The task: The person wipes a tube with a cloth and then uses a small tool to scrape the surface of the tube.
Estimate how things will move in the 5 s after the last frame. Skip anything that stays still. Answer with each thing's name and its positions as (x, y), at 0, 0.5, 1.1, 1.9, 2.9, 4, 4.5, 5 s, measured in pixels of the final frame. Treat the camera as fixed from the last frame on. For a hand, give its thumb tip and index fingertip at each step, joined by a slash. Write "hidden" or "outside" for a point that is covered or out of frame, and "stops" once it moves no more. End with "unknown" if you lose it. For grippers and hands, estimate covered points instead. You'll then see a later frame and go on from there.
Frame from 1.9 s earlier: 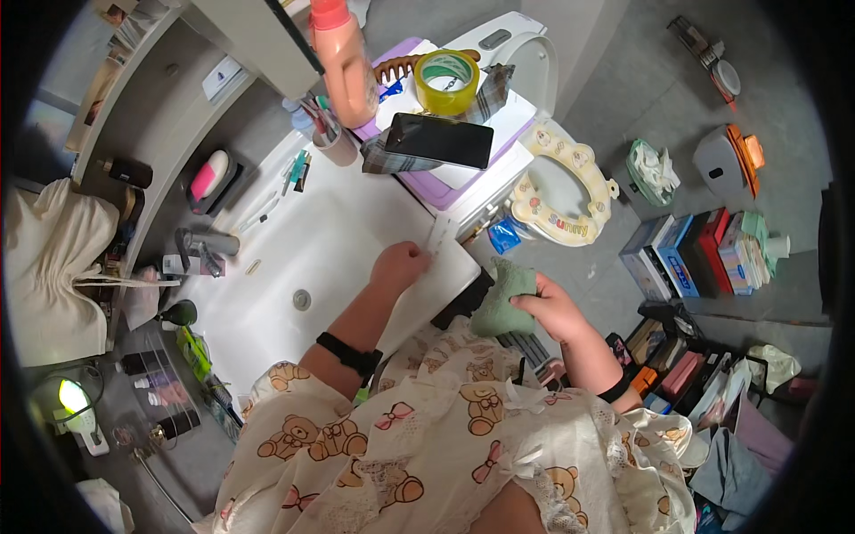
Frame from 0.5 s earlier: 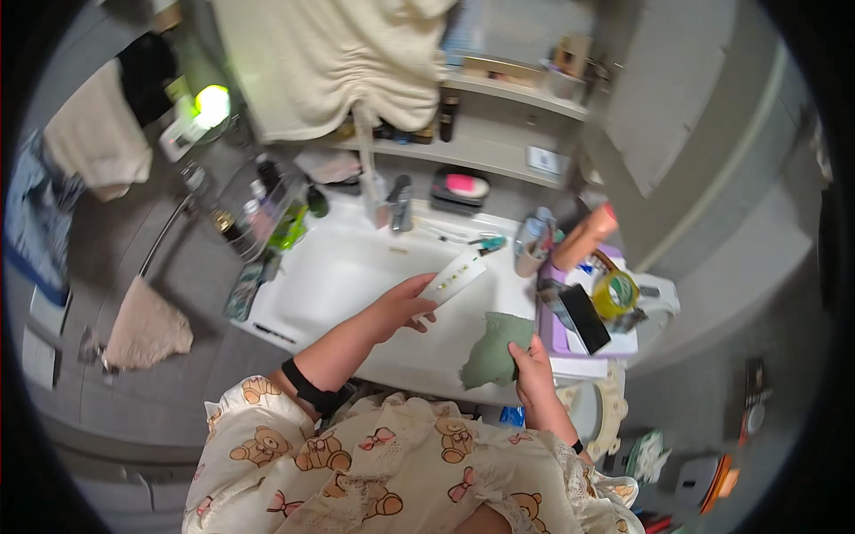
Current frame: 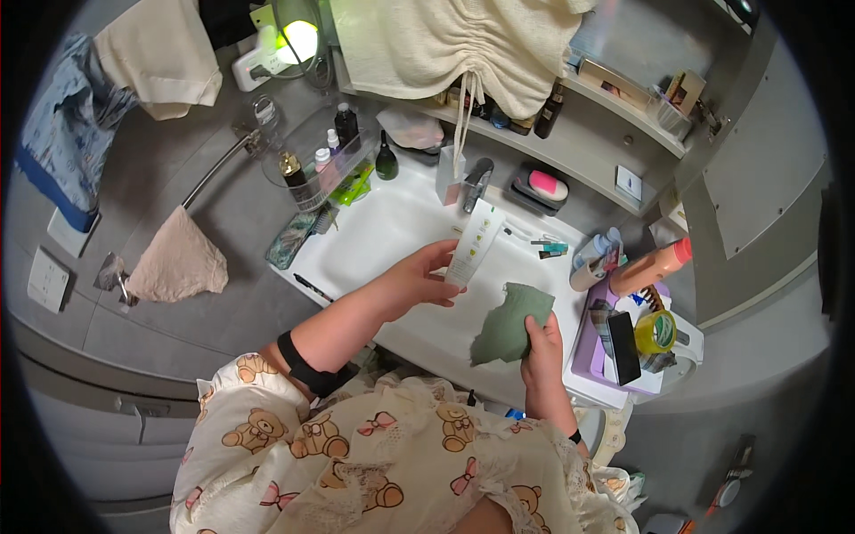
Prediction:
white squeeze tube: (474, 243) (499, 251) (469, 193) (447, 185) (438, 189) (474, 243) (502, 235) (476, 259)
green cloth: (510, 324) (543, 212) (425, 229) (403, 218) (407, 228) (502, 274) (581, 255) (505, 228)
left hand: (455, 291)/(460, 247) (477, 286)/(509, 234) (428, 246)/(454, 206) (399, 241)/(434, 204) (397, 242)/(428, 211) (452, 275)/(486, 235) (471, 275)/(495, 229) (471, 285)/(500, 241)
right hand: (528, 319)/(529, 302) (529, 236)/(537, 225) (415, 284)/(415, 236) (395, 269)/(396, 225) (402, 276)/(404, 233) (525, 286)/(519, 265) (611, 271)/(612, 246) (511, 267)/(515, 220)

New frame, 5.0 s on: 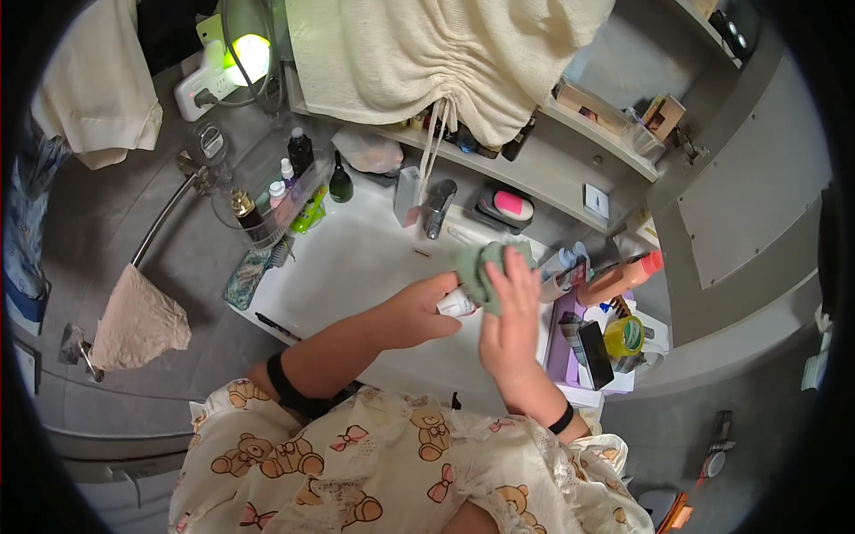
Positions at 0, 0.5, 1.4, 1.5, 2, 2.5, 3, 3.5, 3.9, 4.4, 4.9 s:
white squeeze tube: (457, 303) (513, 263) (450, 292) (441, 296) (462, 285) hidden hidden hidden hidden (426, 310) (470, 289)
green cloth: (486, 271) (452, 293) (471, 281) (490, 273) (536, 295) (434, 301) (457, 289) (464, 288) (465, 289) (465, 288) (468, 328)
left hand: (456, 331)/(480, 281) (465, 313)/(481, 281) (460, 317)/(474, 262) (445, 323)/(466, 261) (431, 324)/(453, 258) (445, 333)/(466, 291) (448, 327)/(452, 253) (447, 336)/(458, 255) (446, 332)/(427, 234) (438, 332)/(420, 232) (430, 331)/(462, 260)
right hand: (494, 310)/(498, 265) (460, 344)/(447, 298) (460, 338)/(454, 294) (484, 323)/(478, 279) (573, 286)/(566, 272) (435, 350)/(425, 299) (441, 334)/(448, 283) (460, 326)/(459, 284) (448, 335)/(453, 283) (460, 325)/(461, 280) (515, 289)/(474, 269)

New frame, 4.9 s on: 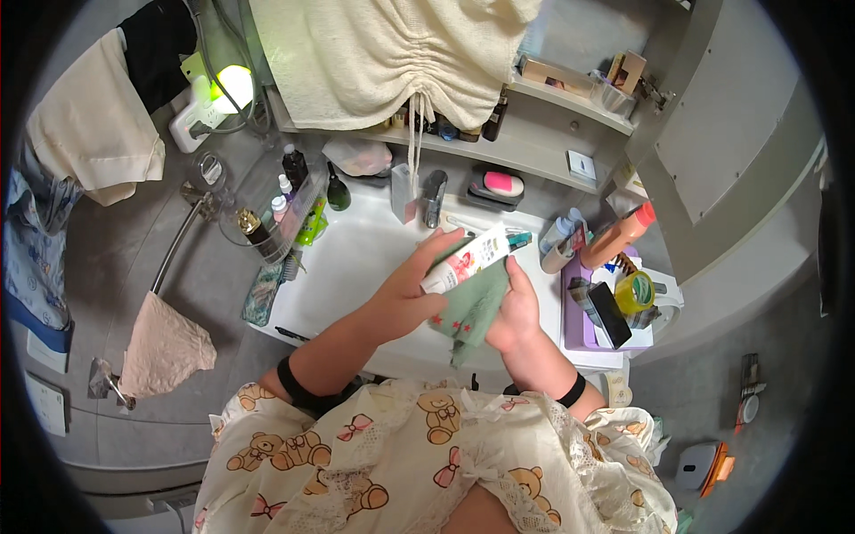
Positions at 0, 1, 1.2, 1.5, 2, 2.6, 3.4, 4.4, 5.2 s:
white squeeze tube: (468, 260) (484, 261) (481, 263) (482, 277) (478, 263) (454, 268) (413, 288) (475, 262) (487, 255)
green cloth: (474, 300) (477, 292) (475, 293) (496, 279) (462, 303) (447, 296) (429, 303) (464, 289) (488, 290)
left hand: (438, 306)/(455, 234) (458, 307)/(446, 287) (457, 311)/(442, 290) (452, 318)/(438, 298) (450, 305)/(440, 289) (425, 305)/(415, 290) (383, 308)/(388, 295) (438, 301)/(418, 277) (470, 298)/(458, 263)
right hand: (511, 256)/(470, 245) (469, 279)/(461, 266) (472, 277)/(463, 267) (505, 259)/(493, 252) (460, 287)/(451, 279) (452, 281)/(446, 271) (441, 285)/(444, 271) (483, 274)/(479, 261) (488, 279)/(482, 266)

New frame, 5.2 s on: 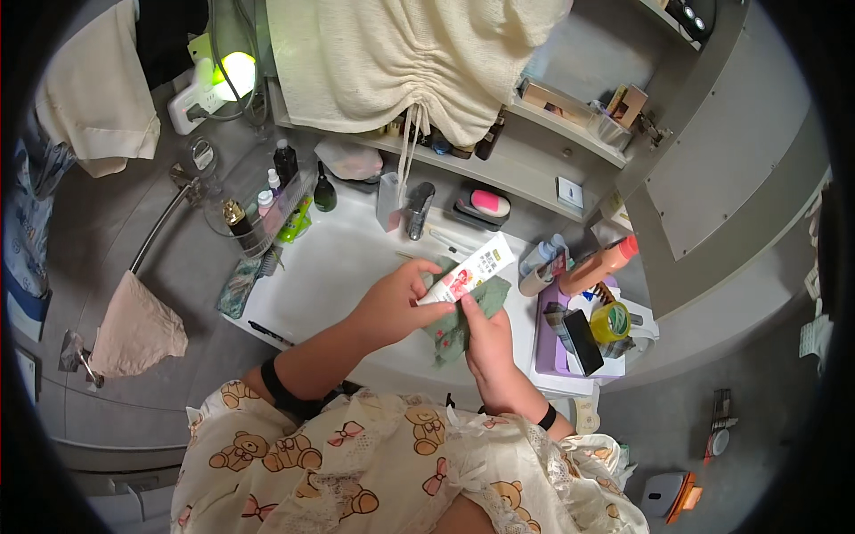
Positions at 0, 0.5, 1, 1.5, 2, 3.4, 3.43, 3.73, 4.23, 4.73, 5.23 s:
white squeeze tube: (468, 272) (461, 286) (438, 270) (410, 271) (402, 271) (466, 290) (466, 290) (478, 281) (476, 283) (465, 278) (460, 284)
green cloth: (465, 307) (470, 267) (437, 287) (398, 301) (389, 300) (471, 283) (470, 283) (464, 281) (473, 275) (477, 278) (456, 286)
left hand: (446, 314)/(437, 277) (440, 339)/(454, 278) (402, 336)/(409, 287) (368, 333)/(371, 294) (358, 328)/(364, 291) (427, 319)/(421, 293) (427, 317)/(421, 291) (430, 328)/(428, 303) (440, 328)/(452, 327) (441, 321)/(429, 297) (433, 329)/(439, 332)
right hand: (466, 297)/(461, 283) (468, 281)/(467, 264) (426, 284)/(426, 275) (394, 295)/(397, 283) (392, 289)/(394, 278) (475, 281)/(472, 270) (474, 279)/(471, 269) (481, 273)/(474, 265) (480, 269)/(474, 264) (478, 268)/(476, 257) (463, 276)/(463, 262)

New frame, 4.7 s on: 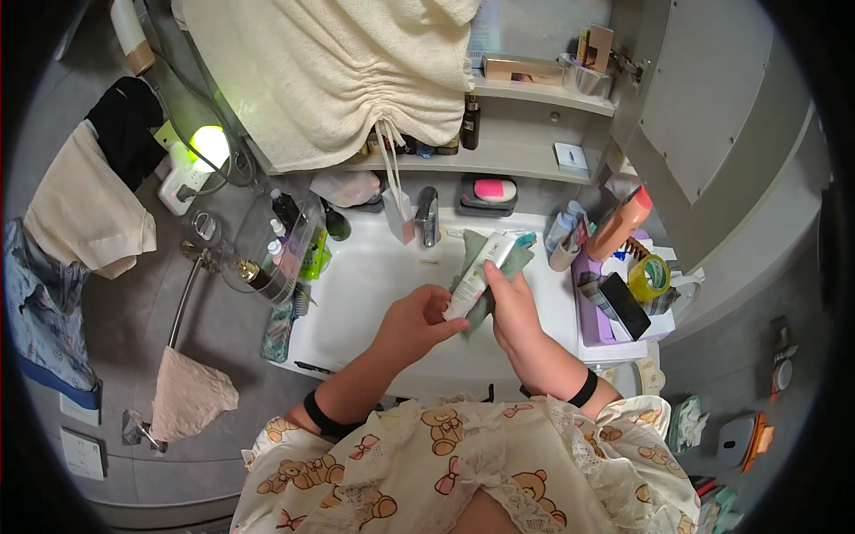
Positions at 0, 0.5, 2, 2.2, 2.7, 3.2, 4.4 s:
white squeeze tube: (478, 276) (474, 284) (481, 290) (476, 293) (433, 312) (390, 329) (381, 330)
green cloth: (490, 274) (470, 287) (492, 293) (500, 286) (446, 300) (424, 303) (405, 328)
left hand: (464, 326)/(449, 304) (456, 336)/(466, 336) (447, 338)/(452, 326) (438, 340)/(444, 332) (414, 339)/(421, 329) (391, 343)/(396, 343) (356, 323)/(353, 343)
right hand: (488, 264)/(485, 252) (474, 276)/(473, 261) (497, 267)/(499, 263) (504, 266)/(505, 259) (457, 341)/(430, 307) (454, 321)/(416, 296) (414, 341)/(409, 323)

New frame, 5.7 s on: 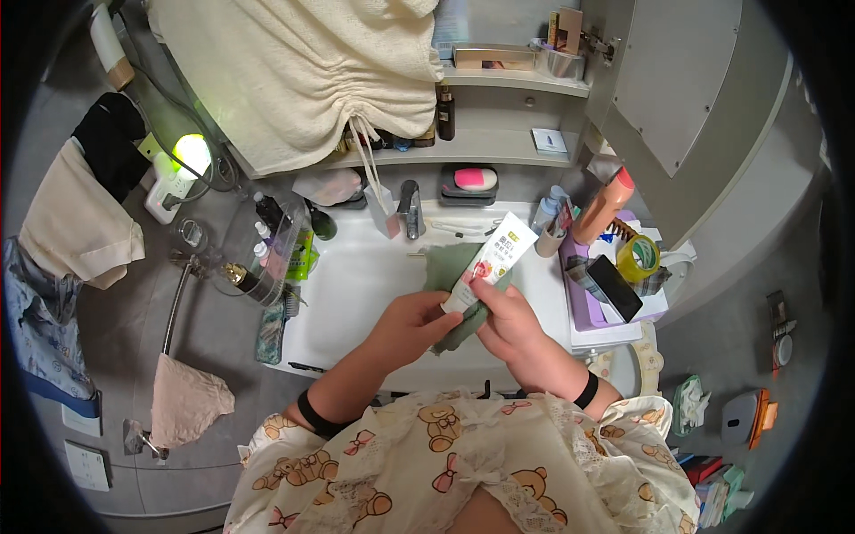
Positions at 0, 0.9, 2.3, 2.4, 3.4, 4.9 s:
white squeeze tube: (490, 263) (453, 281) (413, 288) (417, 289) (503, 274) (442, 285)
green cloth: (461, 287) (467, 278) (393, 305) (402, 298) (494, 270) (416, 322)
left hand: (455, 320)/(459, 311) (419, 331)/(412, 329) (382, 338)/(386, 337) (384, 339)/(387, 338) (470, 325)/(467, 324) (417, 338)/(412, 348)
right hand: (475, 281)/(463, 270) (479, 257)/(471, 246) (406, 296)/(405, 284) (416, 289)/(415, 278) (516, 267)/(510, 249) (431, 318)/(424, 307)

